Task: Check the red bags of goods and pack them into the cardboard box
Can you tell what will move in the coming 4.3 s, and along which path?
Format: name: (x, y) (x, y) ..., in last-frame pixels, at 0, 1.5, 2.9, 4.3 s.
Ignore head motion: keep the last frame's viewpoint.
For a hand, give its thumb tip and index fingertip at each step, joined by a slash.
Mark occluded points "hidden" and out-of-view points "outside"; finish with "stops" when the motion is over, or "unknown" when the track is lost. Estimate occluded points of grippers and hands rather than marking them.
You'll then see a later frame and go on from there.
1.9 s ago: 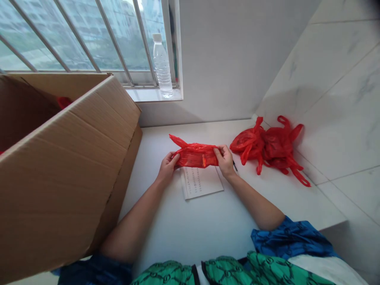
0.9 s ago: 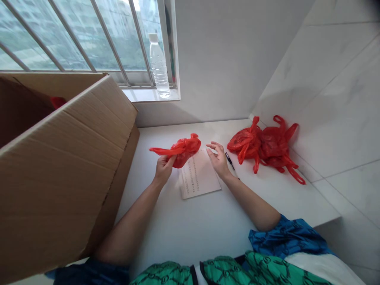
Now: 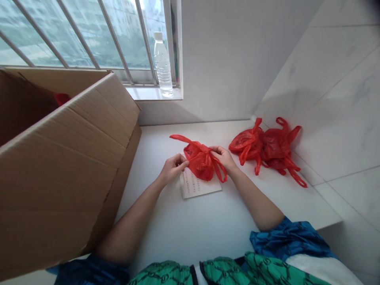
red plastic bag of goods: (200, 161) (196, 168) stops
left hand: (189, 162)/(186, 166) (173, 156)/(172, 152) (195, 178)/(193, 159) (196, 178)/(193, 160)
right hand: (210, 151)/(209, 150) (211, 169)/(209, 169) (192, 170)/(195, 155) (191, 170)/(194, 157)

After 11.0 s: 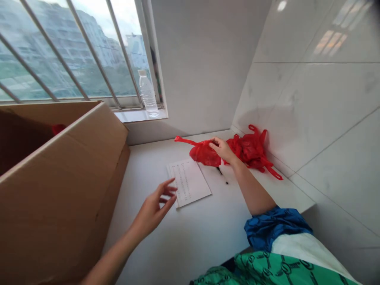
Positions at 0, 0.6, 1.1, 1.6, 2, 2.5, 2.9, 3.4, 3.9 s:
red plastic bag of goods: (205, 154) (185, 174) (181, 173) (183, 175) (182, 175) (182, 175) (187, 176) (194, 175) (183, 176)
left hand: (174, 196)/(175, 180) (173, 172)/(173, 176) (176, 174)/(171, 165) (181, 179)/(178, 167) (181, 179)/(178, 167) (168, 172)/(167, 169) (182, 177)/(182, 178) (175, 174)/(174, 172) (172, 169)/(171, 171)
right hand: (209, 144)/(206, 143) (194, 176)/(194, 170) (187, 176)/(185, 162) (183, 183)/(183, 167) (183, 183)/(183, 168) (192, 169)/(191, 168) (191, 171)/(193, 177) (202, 166)/(199, 165) (202, 160)/(191, 166)

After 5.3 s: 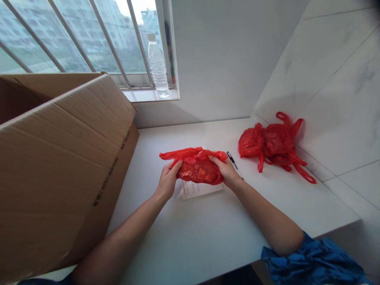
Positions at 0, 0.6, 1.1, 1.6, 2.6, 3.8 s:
red plastic bag of goods: (198, 168) (197, 163) (195, 171) (197, 171) (194, 171) (194, 176)
left hand: (183, 160)/(186, 166) (178, 158)/(172, 151) (193, 168)/(192, 163) (180, 162)/(178, 158) (196, 179)/(195, 160) (191, 169)/(193, 156)
right hand: (209, 155)/(207, 154) (206, 171)/(204, 155) (197, 172)/(194, 165) (214, 162)/(212, 161) (191, 172)/(193, 159) (190, 168)/(190, 155)

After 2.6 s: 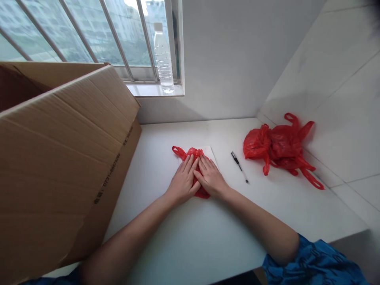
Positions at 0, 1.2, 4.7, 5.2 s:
left hand: (200, 179)/(199, 159) (195, 168)/(197, 155) unknown
right hand: (194, 172)/(196, 158) (193, 167)/(193, 153) (210, 160)/(208, 161) (257, 137)/(265, 142)

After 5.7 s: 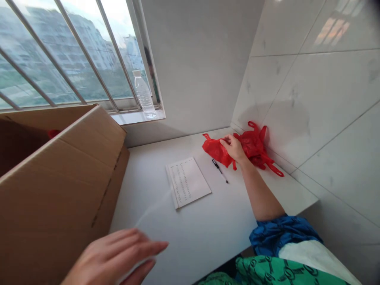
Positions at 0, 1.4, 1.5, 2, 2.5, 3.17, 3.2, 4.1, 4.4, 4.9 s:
red plastic bag of goods: (217, 150) (178, 177) (178, 177) (182, 173) (184, 172) (182, 172) (182, 172) (182, 180) (178, 181) (183, 177)
left hand: (149, 260)/(165, 246) (170, 179)/(172, 171) (170, 177)/(172, 170) (170, 173)/(173, 170) (178, 179)/(176, 169) (172, 173)/(174, 171) (173, 173)/(173, 171) (174, 173)/(175, 171) (172, 172)/(172, 167) (168, 171)/(168, 173)
right hand: (221, 140)/(223, 141) (186, 188)/(189, 177) (185, 181)/(189, 172) (185, 172)/(185, 169) (188, 168)/(188, 167) (187, 182)/(184, 171) (187, 181)/(184, 170) (192, 169)/(191, 171) (196, 174)/(196, 175) (201, 163)/(202, 165)

